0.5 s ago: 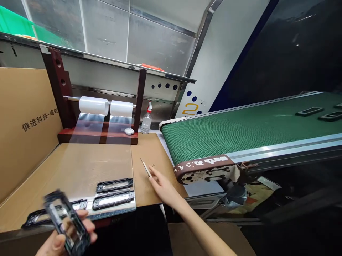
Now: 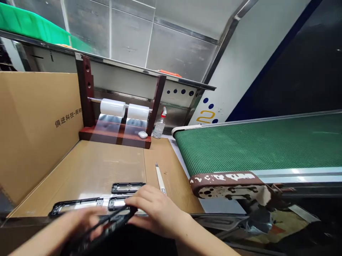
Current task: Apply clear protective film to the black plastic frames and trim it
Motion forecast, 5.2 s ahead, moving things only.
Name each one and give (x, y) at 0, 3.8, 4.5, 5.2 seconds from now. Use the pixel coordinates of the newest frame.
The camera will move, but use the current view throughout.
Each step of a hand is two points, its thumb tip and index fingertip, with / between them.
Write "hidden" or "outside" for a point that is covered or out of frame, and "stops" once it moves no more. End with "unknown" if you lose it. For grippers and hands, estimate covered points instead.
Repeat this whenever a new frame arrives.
black plastic frame: (102, 230) (81, 183) stops
slim silver utility knife: (160, 178) (150, 183) (158, 221) (146, 189)
right hand: (126, 222)/(124, 205) (155, 186)/(146, 188) (158, 227)/(146, 214) (155, 199)/(149, 191)

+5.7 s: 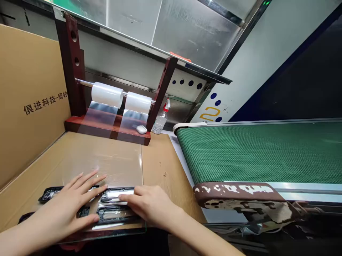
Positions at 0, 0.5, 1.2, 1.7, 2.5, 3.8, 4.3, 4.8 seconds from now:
slim silver utility knife: (115, 200) (115, 202) (115, 201) (115, 200) (123, 199) (158, 193) (65, 201) (61, 203)
left hand: (96, 210)/(109, 187) (95, 212)/(109, 186) (100, 215)/(110, 186) (97, 215)/(110, 188) (98, 215)/(110, 187) (85, 206)/(99, 180) (29, 211)/(50, 188) (38, 211)/(56, 187)
right hand: (128, 204)/(121, 197) (127, 204)/(120, 199) (130, 201)/(121, 197) (129, 202)/(120, 198) (137, 202)/(129, 198) (172, 195)/(163, 192) (82, 206)/(70, 197) (78, 200)/(65, 197)

